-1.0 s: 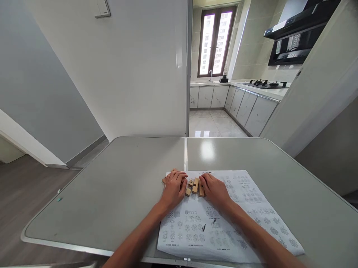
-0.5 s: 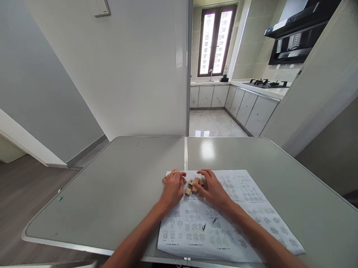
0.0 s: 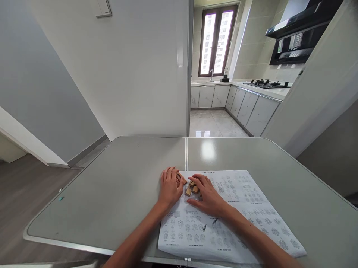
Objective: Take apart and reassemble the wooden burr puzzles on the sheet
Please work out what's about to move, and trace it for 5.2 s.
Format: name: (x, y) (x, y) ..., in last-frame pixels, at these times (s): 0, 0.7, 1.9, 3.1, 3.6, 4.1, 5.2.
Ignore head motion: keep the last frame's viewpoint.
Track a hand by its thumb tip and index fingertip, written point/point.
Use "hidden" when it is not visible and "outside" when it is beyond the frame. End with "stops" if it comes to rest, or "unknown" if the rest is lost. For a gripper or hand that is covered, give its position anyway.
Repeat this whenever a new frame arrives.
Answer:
brown wooden puzzle sticks: (177, 179) (180, 181) (179, 187) (173, 185) (172, 185) stops
left hand: (181, 177)/(180, 172) (189, 183)/(184, 173) (200, 199)/(197, 180) (205, 200)/(200, 182) (202, 196)/(199, 182) (200, 194)/(196, 180) (200, 193)/(196, 181)
right hand: (190, 200)/(188, 180) (193, 193)/(190, 182) (198, 182)/(191, 175) (202, 177)/(193, 174) stops

